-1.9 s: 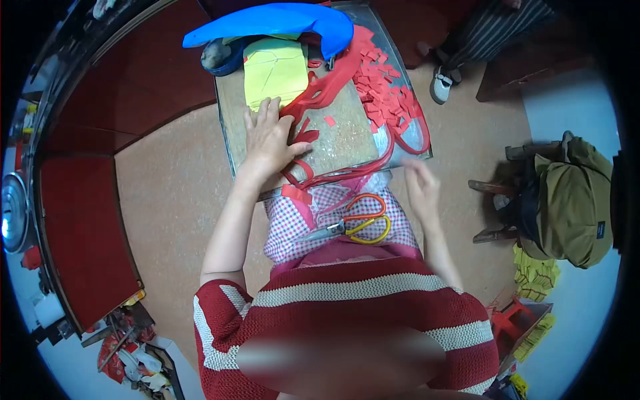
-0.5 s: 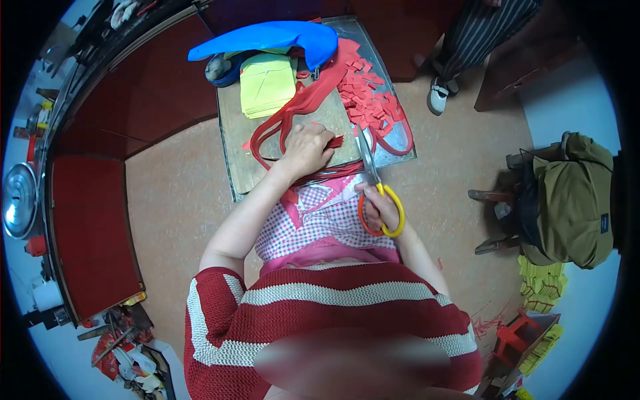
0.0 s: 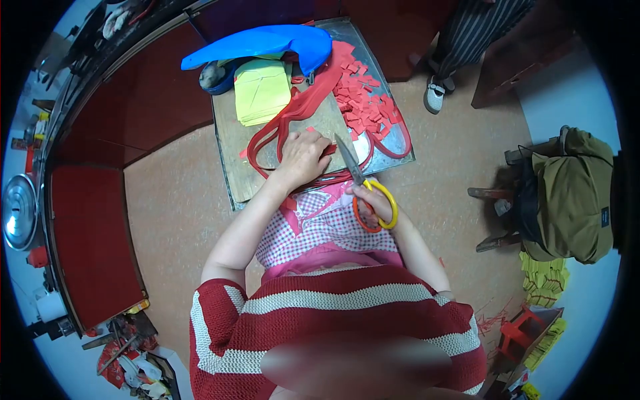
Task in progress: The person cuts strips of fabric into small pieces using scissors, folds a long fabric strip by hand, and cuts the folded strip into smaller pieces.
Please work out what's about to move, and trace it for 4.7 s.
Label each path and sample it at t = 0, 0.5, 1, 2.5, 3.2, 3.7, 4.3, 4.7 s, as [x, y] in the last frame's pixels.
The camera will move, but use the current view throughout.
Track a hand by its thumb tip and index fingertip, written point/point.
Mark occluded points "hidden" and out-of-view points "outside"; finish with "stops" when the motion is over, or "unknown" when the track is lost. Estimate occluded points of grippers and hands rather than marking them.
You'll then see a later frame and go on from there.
scissors with yellow and orange handles: [359, 179] [351, 181] [383, 161] [381, 150] [374, 164] [377, 163] [377, 162] [361, 143]
bunch of long red fabric strips: [301, 108] [299, 108] [296, 111] [298, 108] [300, 105] [299, 106] [299, 106] [289, 113]
left hand: [328, 159]/[327, 146] [327, 158]/[325, 154] [347, 154]/[348, 150] [339, 141]/[335, 139] [338, 149]/[334, 142] [338, 150]/[334, 145] [338, 149]/[337, 144] [343, 150]/[344, 151]
right hand: [357, 185]/[350, 198] [348, 191]/[362, 216] [377, 172]/[381, 156] [371, 162]/[376, 151] [372, 174]/[381, 188] [377, 175]/[387, 184] [376, 179]/[377, 175] [351, 152]/[358, 132]

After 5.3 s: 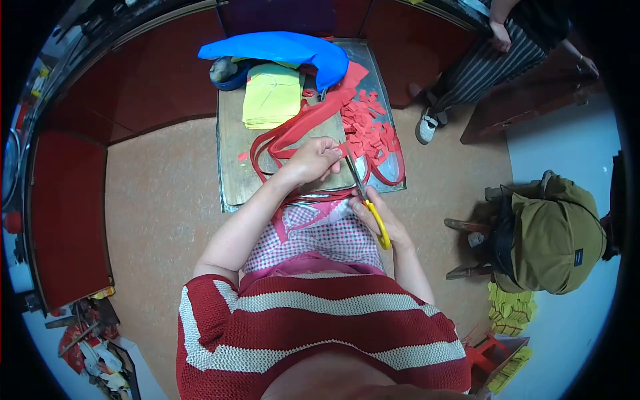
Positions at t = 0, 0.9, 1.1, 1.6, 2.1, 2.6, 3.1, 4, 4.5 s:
scissors with yellow and orange handles: [362, 192] [357, 183] [372, 171] [376, 178] [358, 187] [355, 178] [371, 160] [359, 180] [351, 177]
left hand: [340, 153]/[338, 162] [349, 152]/[345, 158] [347, 164]/[344, 165] [343, 150]/[338, 160] [349, 157]/[342, 167] [348, 151]/[343, 158] [348, 164]/[343, 165] [347, 155]/[342, 164] [345, 147]/[340, 153]
right hand: [353, 204]/[357, 199] [348, 189]/[348, 195] [357, 181]/[356, 174] [364, 183]/[365, 182] [348, 193]/[353, 193] [346, 185]/[348, 194] [354, 167]/[356, 157] [351, 183]/[349, 191] [344, 183]/[340, 196]

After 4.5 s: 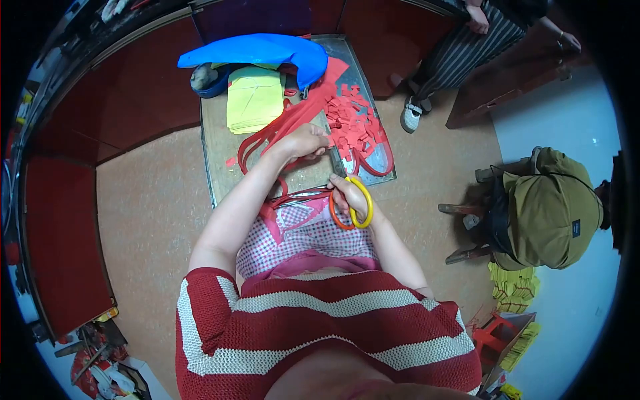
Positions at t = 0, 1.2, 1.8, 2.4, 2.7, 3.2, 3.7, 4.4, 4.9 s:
scissors with yellow and orange handles: [340, 171] [345, 174] [354, 160] [316, 156] [324, 160] [362, 140] [353, 165] [337, 173] [338, 162]
bunch of long red fabric strips: [297, 118] [296, 122] [297, 119] [305, 109] [295, 113] [304, 117] [302, 109] [302, 118] [309, 106]
left hand: [331, 142]/[327, 148] [332, 150]/[328, 158] [330, 145]/[325, 153] [315, 131]/[318, 137] [325, 134]/[329, 138] [333, 155]/[329, 154] [311, 138]/[310, 148] [324, 145]/[326, 153] [324, 134]/[326, 140]
right hand: [333, 177]/[331, 191] [336, 180]/[339, 186] [344, 167]/[338, 170] [372, 167]/[376, 155] [325, 189]/[309, 171] [339, 158]/[347, 138] [344, 174]/[343, 165] [330, 185]/[332, 177] [332, 171]/[332, 178]

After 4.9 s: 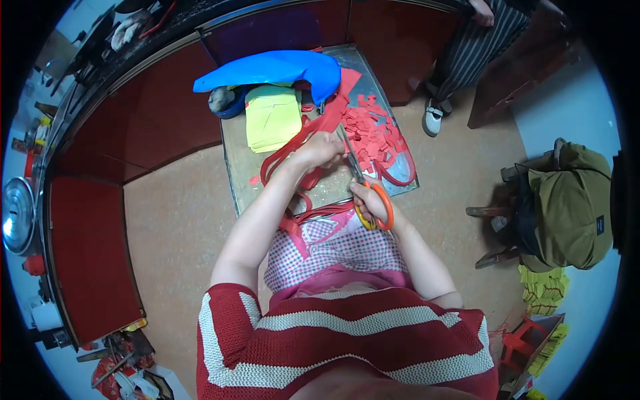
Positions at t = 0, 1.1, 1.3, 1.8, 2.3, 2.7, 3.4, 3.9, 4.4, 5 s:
scissors with yellow and orange handles: [359, 177] [357, 156] [351, 152] [369, 177] [359, 187] [359, 187] [373, 161] [377, 171] [356, 187] [359, 188]
bunch of long red fabric strips: [326, 122] [318, 131] [320, 132] [320, 129] [322, 130] [322, 129] [318, 141] [320, 134] [322, 133] [324, 127]
left hand: [344, 149]/[346, 155] [317, 148]/[319, 156] [335, 162]/[332, 167] [329, 155]/[329, 163] [342, 162]/[342, 169] [347, 158]/[347, 163] [344, 176]/[339, 182] [339, 165]/[338, 173] [340, 164]/[342, 170] [345, 157]/[345, 160]
right hand: [353, 186]/[354, 193] [344, 169]/[343, 166] [337, 166]/[342, 147] [359, 186]/[360, 187] [349, 200]/[355, 195] [351, 194]/[351, 203] [354, 177]/[357, 163] [359, 176]/[362, 174] [349, 193]/[351, 201] [351, 196]/[349, 206]

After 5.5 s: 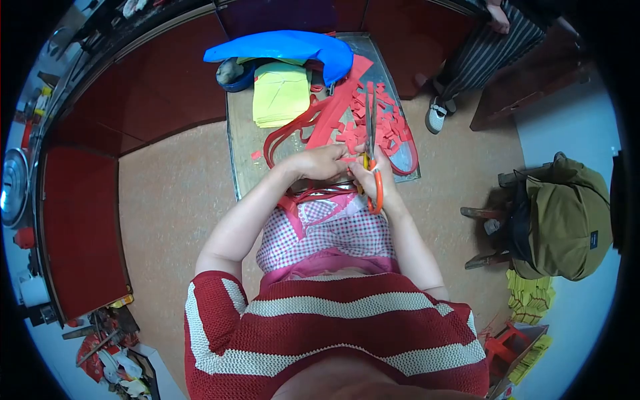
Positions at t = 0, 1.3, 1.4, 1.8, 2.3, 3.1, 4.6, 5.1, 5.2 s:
scissors with yellow and orange handles: [370, 153] [363, 171] [367, 167] [376, 152] [368, 178] [365, 165] [360, 172] [382, 153] [381, 152]
bunch of long red fabric strips: [327, 120] [335, 111] [333, 112] [331, 122] [335, 114] [337, 110] [335, 115] [336, 121] [337, 122]
left hand: [348, 165]/[341, 168] [353, 139]/[353, 145] [352, 143]/[351, 148] [353, 163]/[348, 163] [347, 141]/[343, 153] [346, 142]/[346, 146] [348, 146]/[347, 153] [354, 161]/[350, 160] [355, 160]/[351, 159]
right hand: [353, 164]/[357, 152] [356, 174]/[355, 184] [356, 176]/[354, 184] [358, 164]/[362, 153] [361, 185]/[358, 186] [356, 173]/[354, 182] [355, 178]/[356, 189] [362, 164]/[364, 154] [362, 165]/[367, 150]

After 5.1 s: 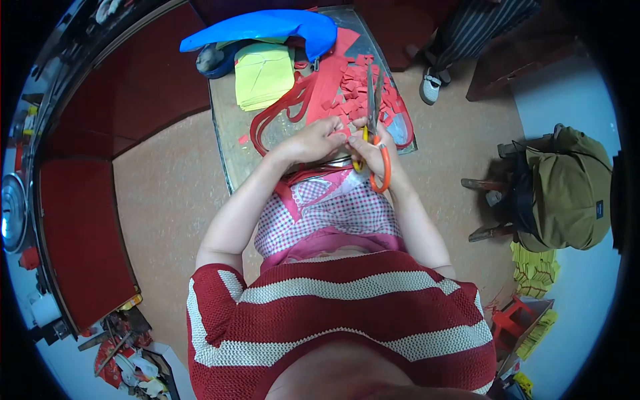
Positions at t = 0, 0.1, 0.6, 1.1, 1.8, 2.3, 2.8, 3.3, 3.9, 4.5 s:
scissors with yellow and orange handles: [373, 126] [372, 125] [358, 152] [356, 146] [361, 148] [370, 160] [368, 166] [322, 98] [303, 80] [359, 124]
bunch of long red fabric strips: [321, 96] [322, 97] [320, 89] [321, 87] [307, 76] [299, 45] [307, 84] [277, 266] [226, 286] [302, 213]
left hand: [344, 136]/[340, 136] [345, 135]/[340, 134] [337, 118]/[334, 132] [340, 121]/[340, 127] [283, 24]/[296, 29] outside outside [123, 301]/[159, 278] [199, 299]/[216, 296] [313, 132]/[322, 137]
right hand: [352, 139]/[354, 128] [353, 140]/[357, 124] [347, 161]/[350, 162] [348, 151]/[349, 159] [356, 153]/[345, 162] [360, 170]/[353, 177] [358, 177]/[354, 182] [334, 112]/[332, 94] [312, 86]/[310, 75] [365, 128]/[348, 137]

